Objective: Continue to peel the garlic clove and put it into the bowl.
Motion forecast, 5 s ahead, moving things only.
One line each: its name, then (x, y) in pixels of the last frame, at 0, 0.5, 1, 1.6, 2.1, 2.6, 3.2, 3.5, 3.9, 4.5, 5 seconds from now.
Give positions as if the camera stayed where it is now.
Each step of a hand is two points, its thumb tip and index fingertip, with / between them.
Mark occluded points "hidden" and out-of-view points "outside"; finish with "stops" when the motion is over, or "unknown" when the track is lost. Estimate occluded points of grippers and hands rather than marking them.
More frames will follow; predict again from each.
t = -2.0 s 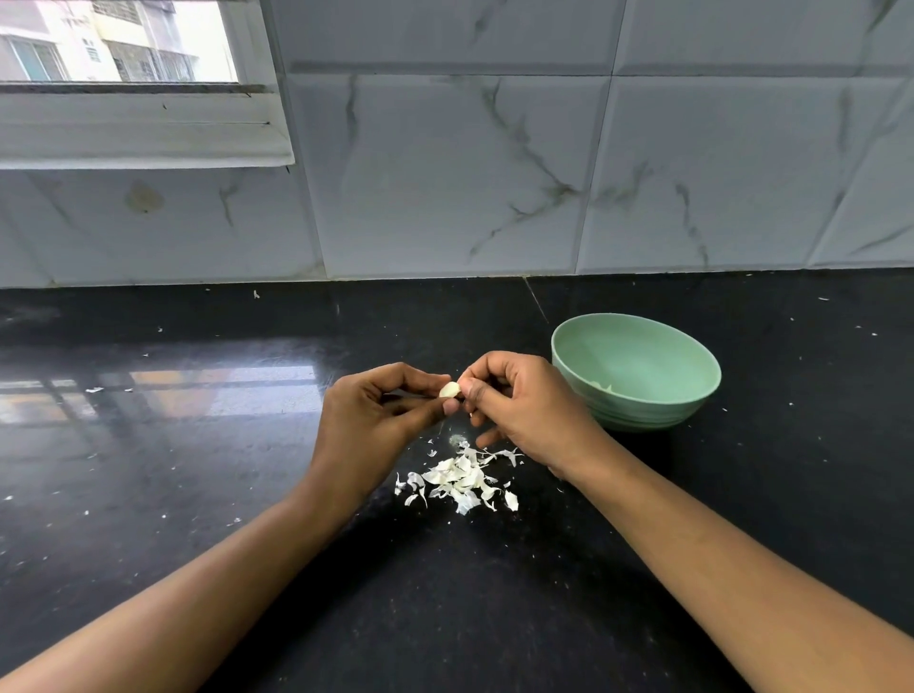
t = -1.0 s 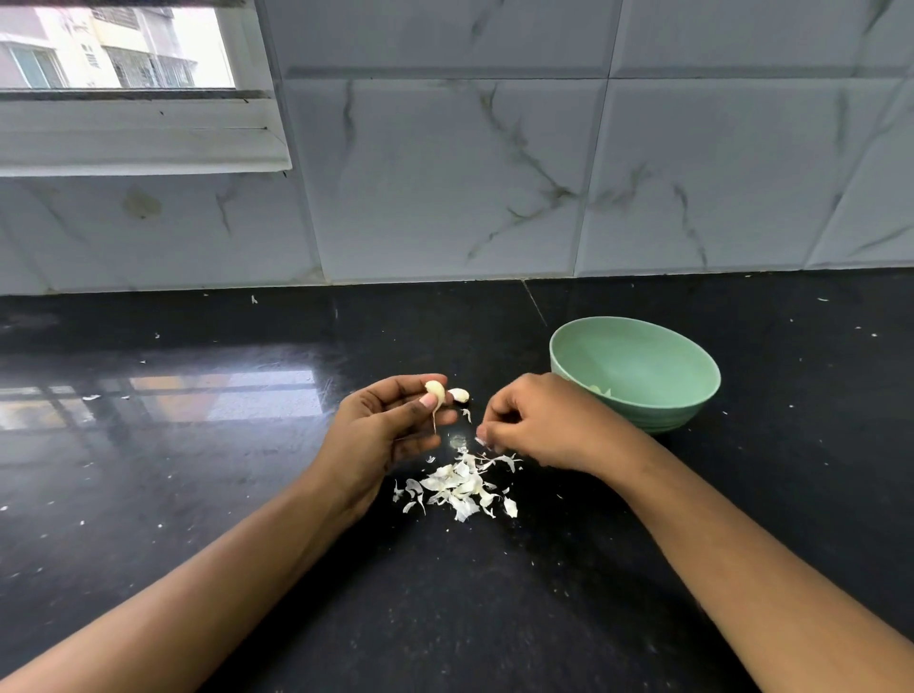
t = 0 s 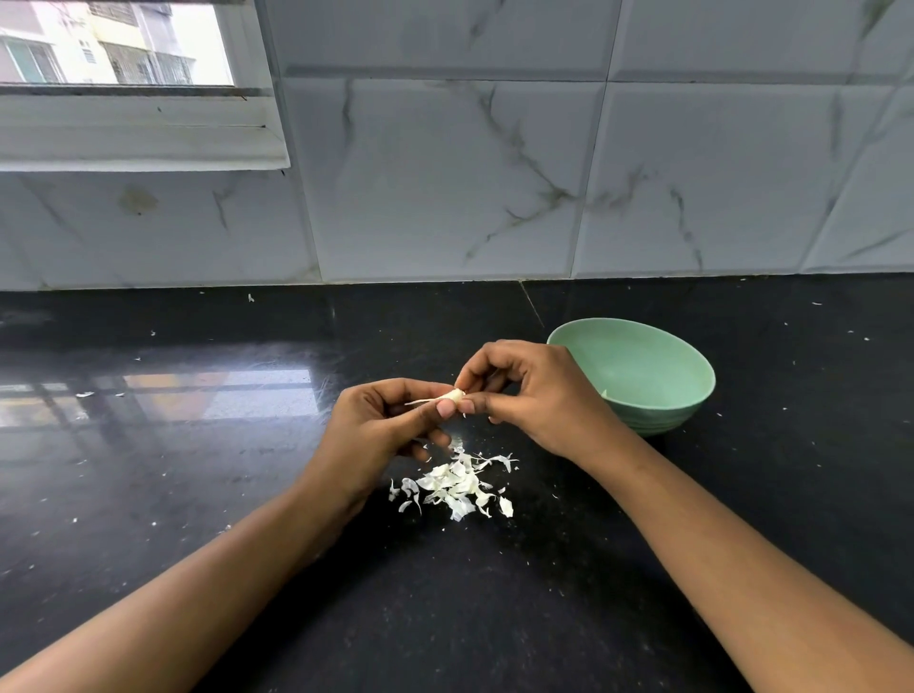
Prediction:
left hand: (455, 409)/(460, 398) (448, 405)/(457, 397) (456, 412)/(452, 404) (455, 418)/(459, 411) (434, 394)/(438, 394) (432, 391)/(429, 391) (458, 413)/(443, 409) (453, 413)/(439, 410) (444, 400)/(431, 387) (448, 410)/(443, 400) (451, 409)/(444, 395)
right hand: (454, 407)/(458, 390) (452, 406)/(467, 399) (459, 399)/(461, 400) (461, 407)/(465, 418) (448, 402)/(446, 393) (445, 406)/(455, 406) (458, 393)/(452, 401) (460, 385)/(455, 393) (453, 386)/(449, 386) (459, 392)/(456, 410) (461, 389)/(463, 403)

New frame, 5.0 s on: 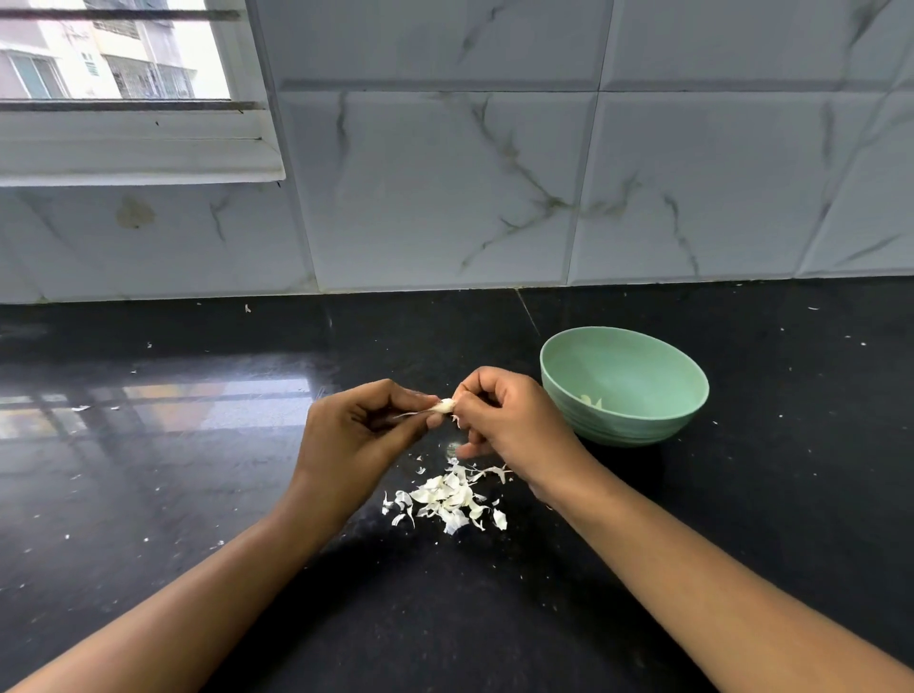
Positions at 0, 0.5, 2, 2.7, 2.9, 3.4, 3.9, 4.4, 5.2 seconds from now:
garlic clove: (444, 407) (426, 390) (437, 409) (442, 412) (442, 411) (444, 412) (440, 405) (446, 412) (440, 406)
left hand: (442, 422)/(435, 408) (424, 398)/(429, 390) (432, 417)/(435, 407) stops
right hand: (453, 401)/(455, 415) (449, 412)/(461, 416) (463, 432)/(468, 418) (473, 414)/(458, 425) (473, 389)/(453, 436) (475, 407)/(457, 424) (442, 413)/(436, 394) (450, 422)/(457, 402) (448, 407)/(467, 390)

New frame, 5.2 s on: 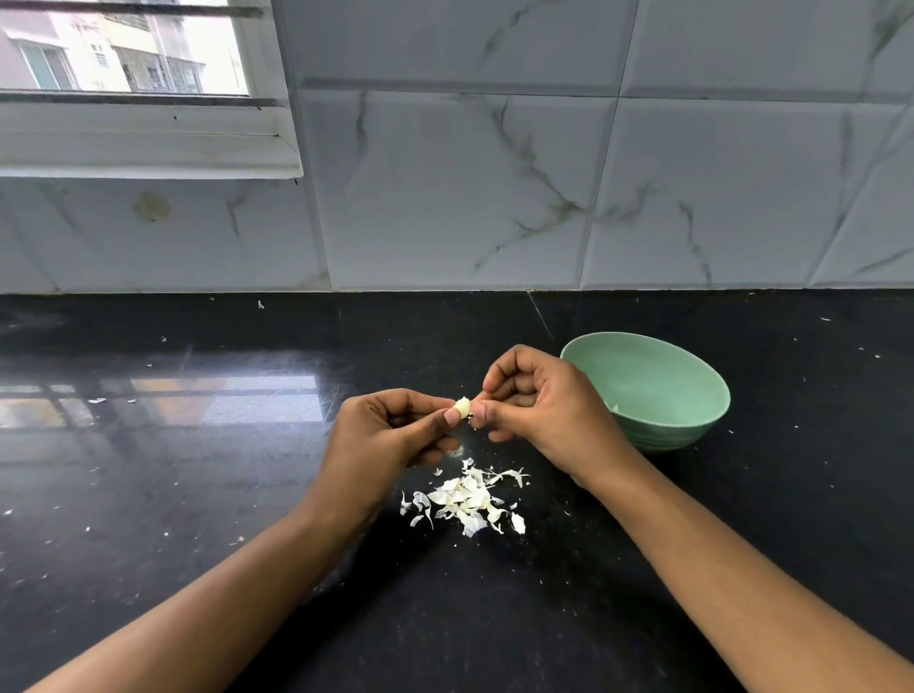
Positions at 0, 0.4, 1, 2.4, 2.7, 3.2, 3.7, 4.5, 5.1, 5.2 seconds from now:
garlic clove: (463, 409) (463, 414) (464, 406) (469, 413) (467, 410) (465, 413) (474, 419) (459, 430) stops
left hand: (461, 418)/(461, 410) (472, 433)/(463, 424) (458, 416)/(464, 407) (459, 428)/(476, 420) (459, 423)/(472, 419) (452, 410)/(457, 416) (472, 429)/(473, 418) (457, 431)/(464, 433) (438, 432)/(450, 442) (438, 428)/(449, 437)
right hand: (470, 410)/(489, 393) (473, 404)/(494, 380) (475, 400)/(491, 375) (475, 420)/(454, 370) (470, 414)/(465, 370) (471, 422)/(476, 382) (472, 415)/(474, 413) (460, 429)/(462, 426) (461, 430)/(461, 427) (461, 427)/(459, 416)

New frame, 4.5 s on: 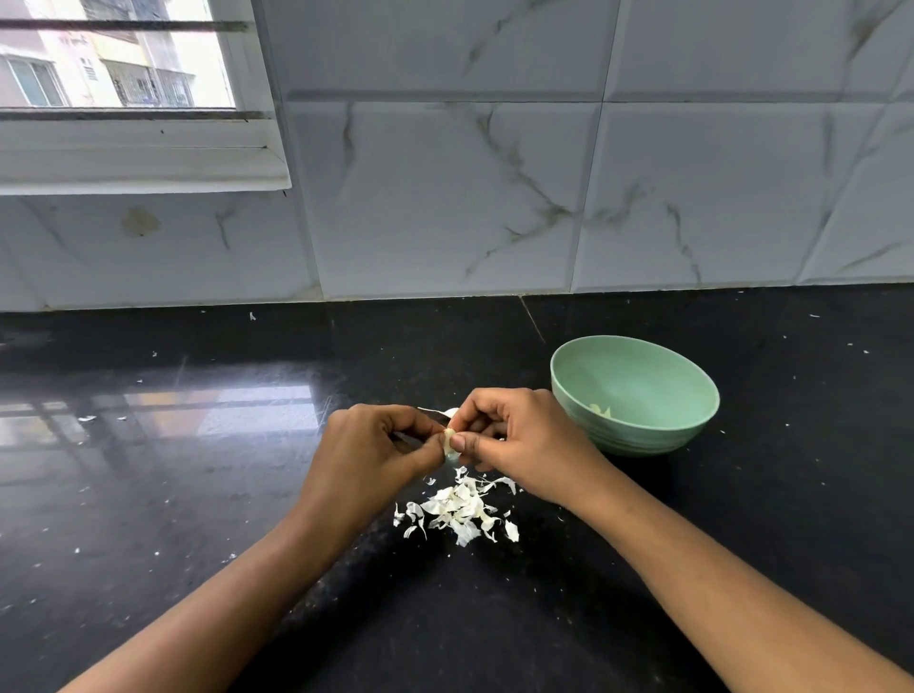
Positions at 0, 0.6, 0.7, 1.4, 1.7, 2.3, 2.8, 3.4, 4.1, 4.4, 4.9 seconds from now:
garlic clove: (450, 440) (446, 443) (444, 439) (447, 438) (449, 432) (455, 432) (448, 432) (469, 412) (468, 417) (467, 418) (456, 421)
large piece of garlic skin with a long tail: hidden hidden hidden hidden hidden hidden hidden (444, 446) (466, 502) (477, 529) (497, 579)
left hand: (448, 441)/(454, 443) (430, 442)/(441, 452) (429, 438)/(440, 446) (431, 434)/(442, 442) (429, 429)/(442, 435) (462, 431)/(455, 435) (444, 428)/(440, 441) (439, 434)/(436, 446) (466, 460)/(465, 442) (442, 451)/(453, 464) (459, 429)/(462, 435)
right hand: (451, 438)/(453, 436) (452, 439)/(452, 436) (452, 436)/(450, 426) (443, 440)/(448, 433) (446, 439)/(449, 425) (446, 438)/(447, 425) (449, 426)/(447, 414) (471, 410)/(464, 391) (468, 420)/(464, 397) (468, 421)/(463, 399) (456, 430)/(455, 407)

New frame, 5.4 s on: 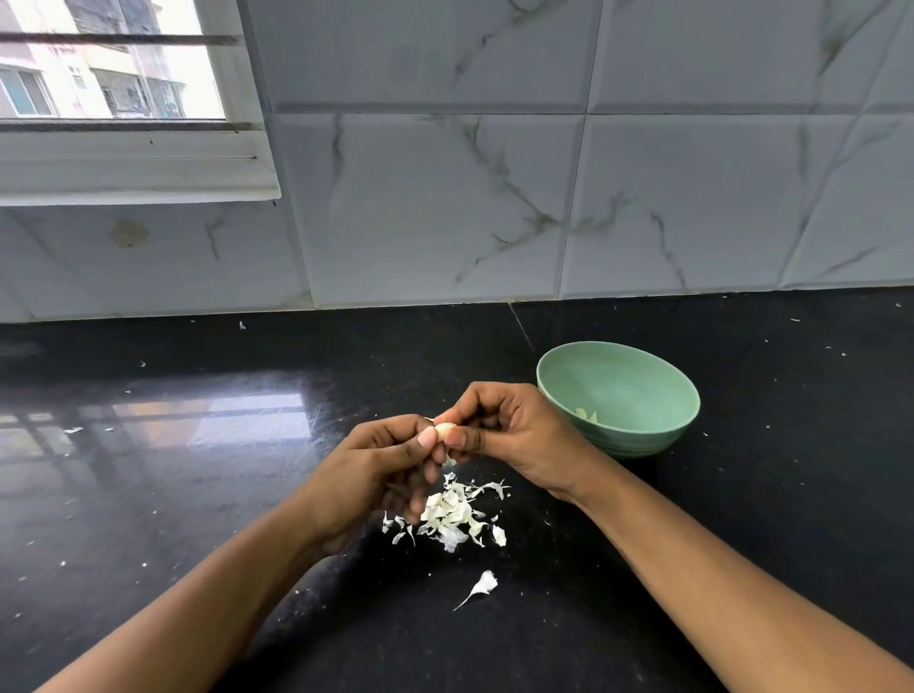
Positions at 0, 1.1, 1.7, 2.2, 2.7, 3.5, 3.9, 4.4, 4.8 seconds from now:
left hand: (449, 439)/(442, 467) (436, 432)/(437, 457) (428, 421)/(416, 449) (444, 435)/(443, 432) (434, 438)/(437, 439) (436, 431)/(434, 437) (426, 434)/(425, 446) (429, 422)/(420, 435) (445, 473)/(440, 446)
right hand: (441, 439)/(439, 426) (439, 435)/(442, 421) (444, 441)/(442, 429) (447, 432)/(442, 424) (441, 439)/(440, 434) (449, 422)/(447, 428) (445, 430)/(444, 429) (447, 450)/(440, 439) (458, 443)/(453, 427)

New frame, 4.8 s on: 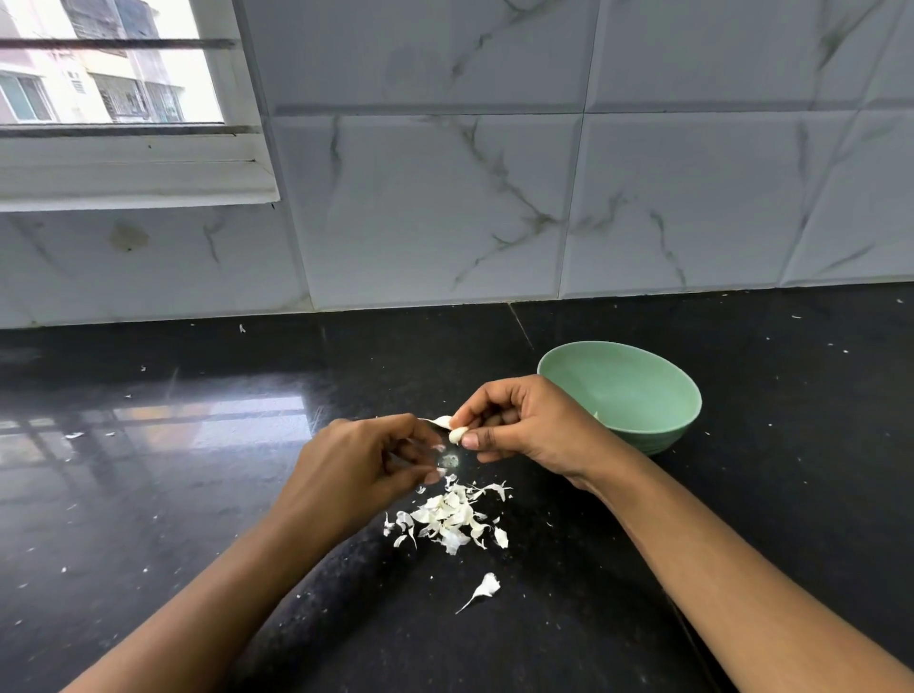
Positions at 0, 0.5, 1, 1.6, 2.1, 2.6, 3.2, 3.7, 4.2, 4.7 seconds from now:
garlic clove: (458, 434) (461, 442) (465, 445) (458, 445) (447, 426) (444, 434) (443, 426) (444, 427) (441, 425) (437, 423)
left hand: (446, 475)/(441, 449) (445, 466)/(445, 464) (443, 467)/(451, 447) (443, 436)/(441, 424) (442, 447)/(451, 433) (456, 453)/(445, 441) (442, 439)/(449, 430) (442, 443)/(450, 427) (440, 440)/(448, 428) (436, 439)/(446, 431)
right hand: (459, 445)/(454, 429) (464, 450)/(457, 435) (466, 452)/(460, 440) (458, 452)/(459, 432) (454, 427)/(452, 418) (445, 437)/(444, 443) (446, 447)/(438, 379) (442, 440)/(428, 378) stops

